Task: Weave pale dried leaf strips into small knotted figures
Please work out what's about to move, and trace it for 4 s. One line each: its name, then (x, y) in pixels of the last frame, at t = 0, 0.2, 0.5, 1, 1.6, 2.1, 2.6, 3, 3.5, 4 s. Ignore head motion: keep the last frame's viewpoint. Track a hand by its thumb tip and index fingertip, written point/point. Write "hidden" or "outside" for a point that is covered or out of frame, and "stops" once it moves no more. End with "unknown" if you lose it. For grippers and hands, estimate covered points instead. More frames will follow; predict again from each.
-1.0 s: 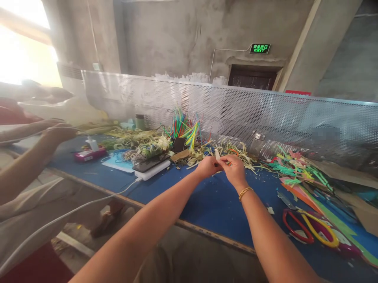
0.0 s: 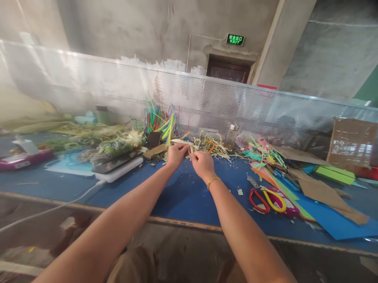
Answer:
pale knotted dried leaf strips: (190, 148) (188, 148) (190, 149) (189, 150) (193, 151) (195, 153) (196, 154) (197, 155) (199, 156) (201, 160)
left hand: (191, 146)/(191, 147) (189, 147)/(189, 147) (191, 148)/(191, 150) (192, 145)/(191, 148) (196, 150)/(191, 154) (197, 154)/(195, 156) (197, 153)/(196, 155) (198, 153)/(197, 159) (201, 159)/(199, 162) (203, 164)/(202, 164)
right hand: (191, 155)/(193, 162) (188, 156)/(190, 164) (187, 159)/(190, 167) (190, 155)/(193, 163) (198, 154)/(198, 156) (199, 152)/(198, 155) (198, 151)/(197, 153) (206, 150)/(208, 150) (197, 150)/(196, 155) (201, 149)/(199, 151)

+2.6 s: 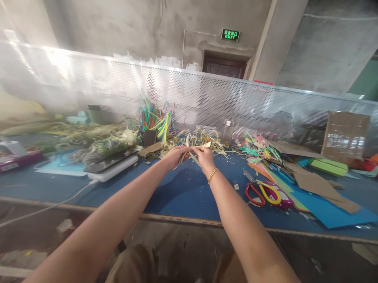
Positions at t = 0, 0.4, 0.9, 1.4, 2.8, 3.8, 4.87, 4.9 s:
pale knotted dried leaf strips: (192, 150) (192, 151) (194, 152) (197, 156) (190, 147) (187, 147) stops
left hand: (193, 149)/(191, 151) (193, 150)/(192, 155) (196, 155)/(195, 158) (199, 160)/(197, 160) (189, 147)/(190, 149) (190, 147)/(187, 145) (187, 148)/(184, 149) (188, 148)/(185, 148)
right hand: (194, 147)/(192, 150) (202, 146)/(204, 146) (192, 146)/(192, 151) (196, 145)/(195, 147) (196, 148)/(197, 147) (189, 153)/(190, 157) (185, 159)/(185, 161) (185, 158)/(185, 161)

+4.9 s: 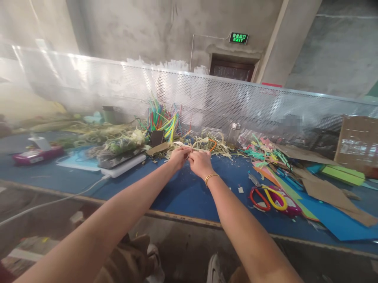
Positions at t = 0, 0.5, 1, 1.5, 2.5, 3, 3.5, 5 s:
pale knotted dried leaf strips: (191, 149) (195, 148) (195, 149) (195, 148) (196, 148) (196, 152) (198, 154) (193, 149)
left hand: (193, 149)/(190, 149) (197, 150)/(195, 148) (197, 152)/(195, 151) (196, 152)/(196, 153) (196, 148)/(193, 153) (199, 152)/(195, 157) (201, 154)/(198, 157) (195, 148)/(193, 145)
right hand: (190, 159)/(190, 162) (201, 149)/(200, 150) (200, 150)/(199, 152) (201, 150)/(198, 150) (199, 147)/(198, 153) (200, 147)/(197, 152) (201, 147)/(198, 151) (191, 155)/(192, 161)

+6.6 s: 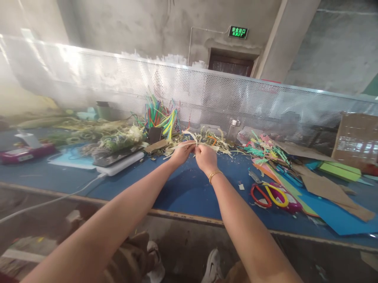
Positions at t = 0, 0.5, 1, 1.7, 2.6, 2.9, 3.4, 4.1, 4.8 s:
left hand: (197, 146)/(199, 149) (192, 147)/(191, 153) (195, 147)/(196, 151) (195, 147)/(196, 148) (193, 146)/(194, 144) (194, 146)/(194, 145) (196, 145)/(194, 146) (197, 148)/(194, 146) (195, 146)/(191, 145)
right hand: (197, 147)/(196, 154) (193, 149)/(193, 155) (201, 144)/(201, 149) (199, 150)/(196, 154) (196, 147)/(194, 146) (197, 147)/(193, 146) (196, 148)/(197, 149) stops

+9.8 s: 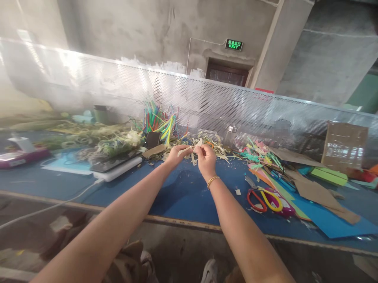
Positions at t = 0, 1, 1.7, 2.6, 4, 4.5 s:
pale knotted dried leaf strips: (193, 149) (194, 151) (195, 154) (194, 158) (190, 170) (189, 169)
left hand: (193, 150)/(193, 151) (195, 152)/(194, 151) (196, 155)/(197, 153) (197, 160)/(198, 158) (193, 172)/(191, 169) (192, 170)/(189, 166)
right hand: (198, 147)/(195, 149) (197, 153)/(197, 158) (197, 153)/(197, 155) (199, 158)/(198, 154) (194, 173)/(191, 168) (192, 171)/(193, 167)

